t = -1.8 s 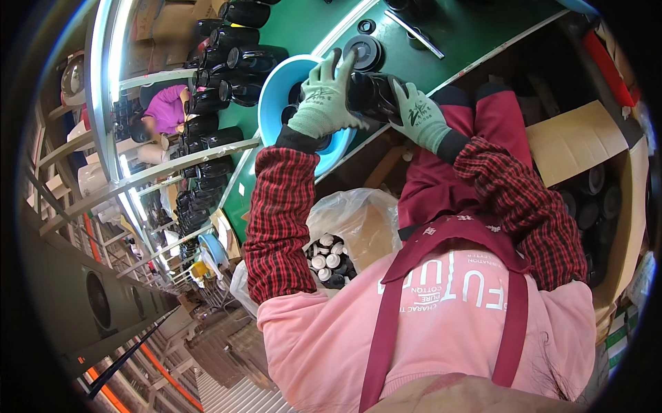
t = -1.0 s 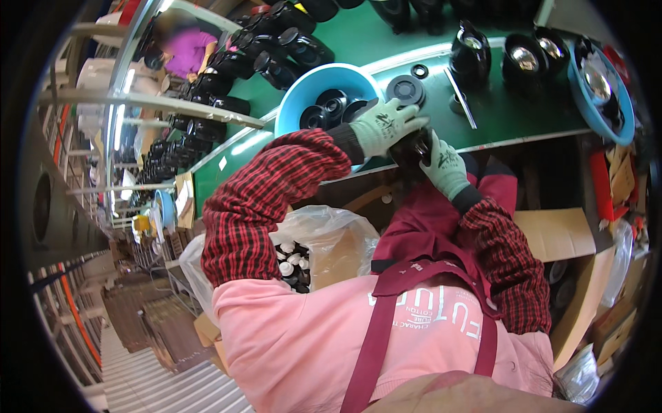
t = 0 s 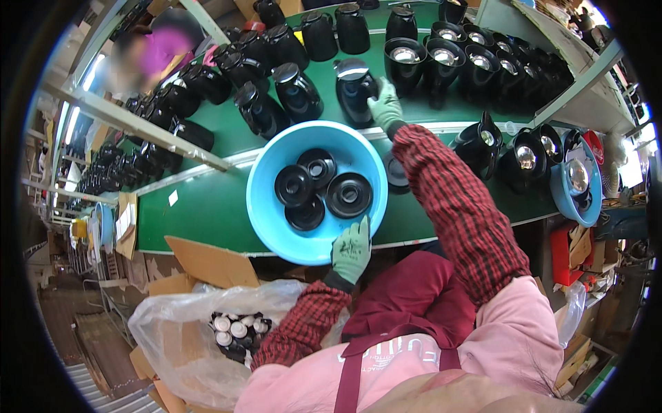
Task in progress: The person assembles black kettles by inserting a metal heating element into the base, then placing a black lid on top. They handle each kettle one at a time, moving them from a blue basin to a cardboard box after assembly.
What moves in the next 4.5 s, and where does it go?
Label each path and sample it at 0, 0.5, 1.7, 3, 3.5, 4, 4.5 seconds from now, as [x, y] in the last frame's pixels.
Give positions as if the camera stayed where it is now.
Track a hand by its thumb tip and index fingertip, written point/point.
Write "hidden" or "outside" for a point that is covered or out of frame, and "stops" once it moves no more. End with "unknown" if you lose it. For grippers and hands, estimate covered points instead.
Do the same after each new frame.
black kettle: [356, 94] [335, 102] stops
black kettle: [404, 65] [391, 65] [385, 318] [391, 322] [439, 351] [448, 365] [438, 360]
round black kettle base cap: [397, 171] [397, 171] [397, 171] [438, 300] [470, 299] [475, 316] [458, 305]
black kettle lid: [352, 70] [325, 80] stops
left hand: [369, 241]/[365, 218] [364, 247]/[360, 227] [356, 309]/[354, 289] [347, 317]/[346, 293] [378, 319]/[383, 293] [385, 338]/[385, 294] [375, 318]/[384, 294]
right hand: [367, 97]/[380, 75] [387, 84]/[388, 59] [427, 316]/[423, 298] [429, 338]/[443, 277] [472, 324]/[473, 276] [461, 341]/[466, 300] [469, 290]/[437, 278]

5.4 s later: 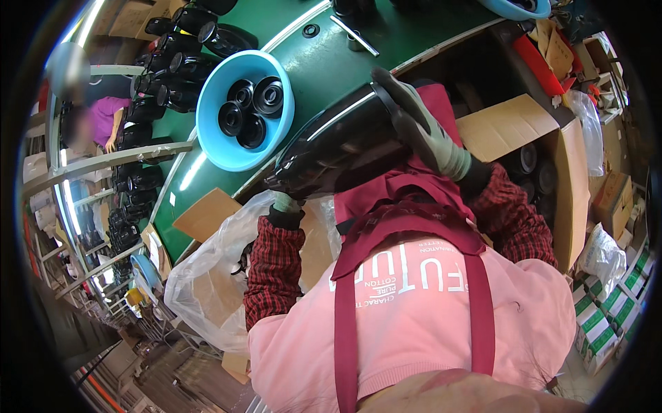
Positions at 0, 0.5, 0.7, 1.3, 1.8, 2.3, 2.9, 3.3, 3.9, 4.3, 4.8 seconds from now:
black kettle: [341, 145] [379, 143] [420, 123] [417, 141] [429, 120] [434, 149] [453, 152] [440, 146] [404, 129] [405, 146] [405, 146]
round black kettle base cap: [393, 112] hidden hidden hidden [446, 94] hidden hidden hidden [398, 118] [404, 126] [404, 126]
metal T-handle wrench: [355, 37] [355, 37] [355, 37] [355, 37] [355, 37] [355, 37] [355, 37] [355, 37] [355, 37] [364, 54] [415, 92]
left hand: [320, 177]/[311, 155] [350, 153]/[341, 128] [396, 175]/[372, 121] [411, 196]/[401, 166] [369, 140]/[353, 117] [430, 188]/[412, 114] [400, 179]/[355, 149] [380, 159]/[368, 148] [416, 157]/[388, 108] [382, 136]/[363, 98] [422, 111]/[405, 106]
right hand: [395, 112]/[378, 84] [417, 117]/[399, 106] [418, 127]/[407, 110] [446, 124]/[436, 102] [447, 95]/[437, 78] [451, 139]/[451, 116] [451, 150]/[446, 128] [455, 148]/[453, 126] [405, 93]/[396, 84] [381, 58]/[379, 56] [423, 101]/[406, 89]

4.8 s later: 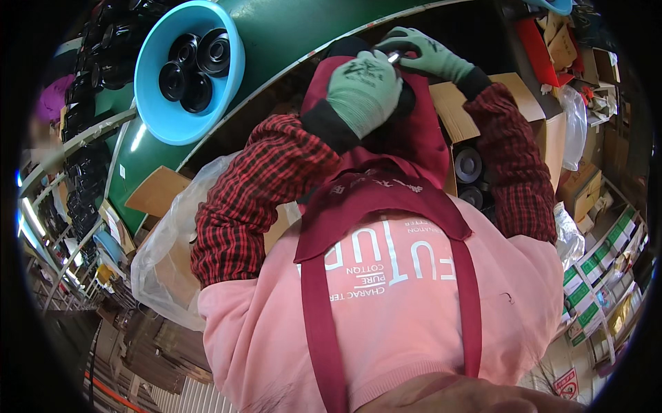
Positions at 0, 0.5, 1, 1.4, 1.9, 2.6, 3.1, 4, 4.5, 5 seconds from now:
black kettle: [391, 116] [391, 116] [391, 116] [391, 116] [391, 116] [391, 116] [391, 116] [312, 67] [304, 25] [300, 23]
metal T-handle wrench: [393, 59] [385, 68] [381, 98] [399, 97] [373, 87] [343, 78] [351, 16] outside stops
left hand: [398, 79]/[377, 70] [378, 89]/[364, 74] [383, 45]/[385, 47] [383, 20]/outside [364, 93]/[357, 84] [331, 101]/[338, 75] [324, 79]/[287, 42] [266, 71]/[301, 64] [228, 193]/[218, 194] [244, 190]/[243, 190]
right hand: [399, 64]/[380, 48] [401, 39]/[374, 33] [381, 157]/[369, 144] [392, 44]/[390, 19] [306, 68]/[289, 54] [344, 67]/[351, 62] [364, 21]/[372, 8] [352, 83]/[348, 55] [330, 22]/[332, 11] [321, 27]/[329, 7]

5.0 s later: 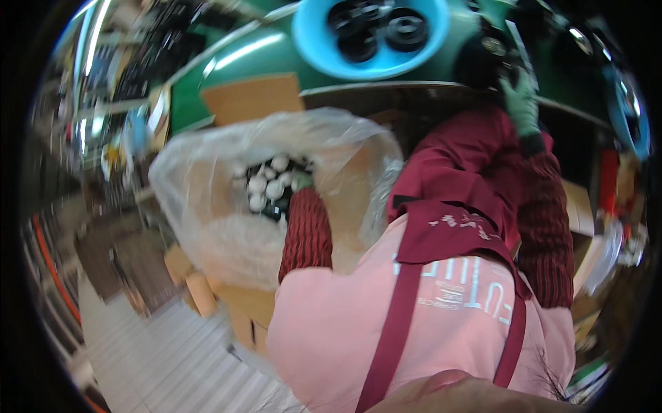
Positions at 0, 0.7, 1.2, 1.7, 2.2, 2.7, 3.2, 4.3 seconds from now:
black kettle: [484, 60] [510, 61] [515, 66] [501, 59] [497, 68] outside outside outside
black kettle: hidden hidden hidden hidden outside outside outside [510, 207]
black kettle lid: hidden [524, 37] [529, 50] [548, 46] [516, 43] outside outside outside
left hand: [307, 160]/[304, 160] [484, 52]/[481, 12] [473, 63]/[501, 30] [530, 42]/[504, 8] [467, 62]/[501, 63] [431, 81]/[426, 61] [436, 88]/[425, 67] [460, 191]/[502, 188]
right hand: [497, 75]/[507, 65] [478, 78]/[495, 68] [474, 78]/[492, 67] [476, 78]/[494, 68] [494, 87]/[495, 70] outside outside [532, 184]/[518, 180]

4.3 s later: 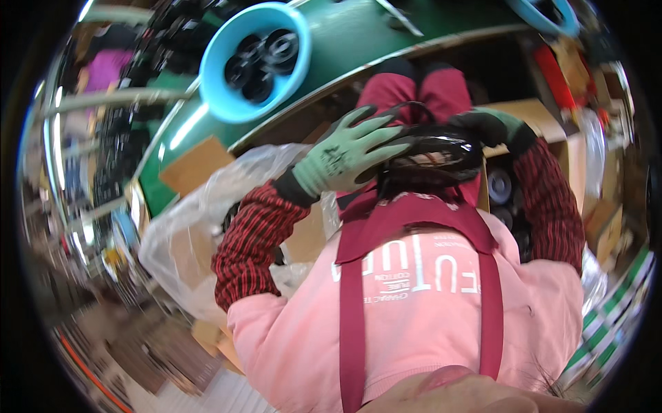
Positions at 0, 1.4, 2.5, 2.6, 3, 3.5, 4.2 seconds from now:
black kettle: [426, 157] [396, 137] [402, 134] [409, 133] [407, 130] [401, 120] [379, 125]
round black kettle base cap: hidden hidden [473, 123] [476, 128] [479, 133] [469, 124] [453, 111]
left hand: [374, 169]/[407, 145] [371, 174]/[376, 144] [343, 150]/[351, 134] [352, 134]/[355, 112] [356, 131]/[359, 111] [362, 117]/[360, 90] [332, 146]/[331, 123]
right hand: [459, 123]/[445, 128] [476, 180]/[501, 176] [458, 145]/[456, 92] [468, 123]/[447, 91] [454, 123]/[438, 87] [456, 106]/[447, 78] [442, 108]/[424, 76]

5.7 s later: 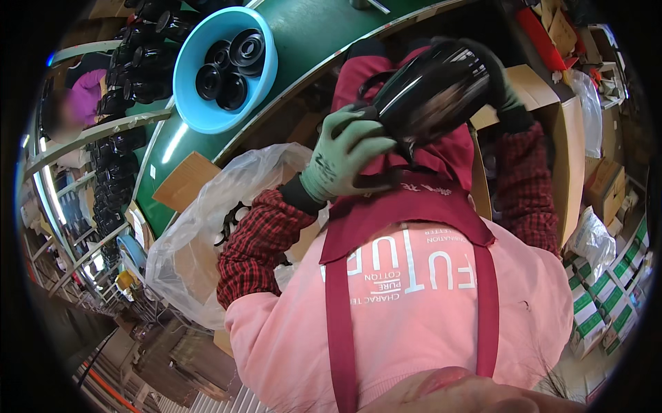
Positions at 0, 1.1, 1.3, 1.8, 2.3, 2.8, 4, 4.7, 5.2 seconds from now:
black kettle: [429, 95] [400, 105] [400, 105] [400, 105] [400, 105] [400, 105] [400, 105] [400, 105] [405, 96]
metal T-handle wrench: [372, 4] [401, 71] [406, 68] [402, 63] [404, 77] [386, 92] [397, 89] [413, 91] hidden
round black kettle base cap: [478, 67] [401, 88] [401, 88] [401, 88] [401, 88] [401, 88] [401, 88] [401, 88] [410, 79]
left hand: [391, 176]/[389, 144] [391, 66]/[396, 55] [397, 68]/[400, 52] [391, 71]/[390, 59] [387, 69]/[388, 62] [395, 49]/[389, 35] [383, 97]/[394, 84] [426, 99]/[439, 101] [394, 139]/[401, 81]
right hand: [465, 61]/[447, 43] [415, 87]/[413, 70] [425, 79]/[420, 62] [416, 69]/[403, 48] [421, 47]/[410, 26] [381, 49]/[371, 28] [411, 110]/[424, 108] [397, 111]/[394, 121] [373, 15]/[384, 27]

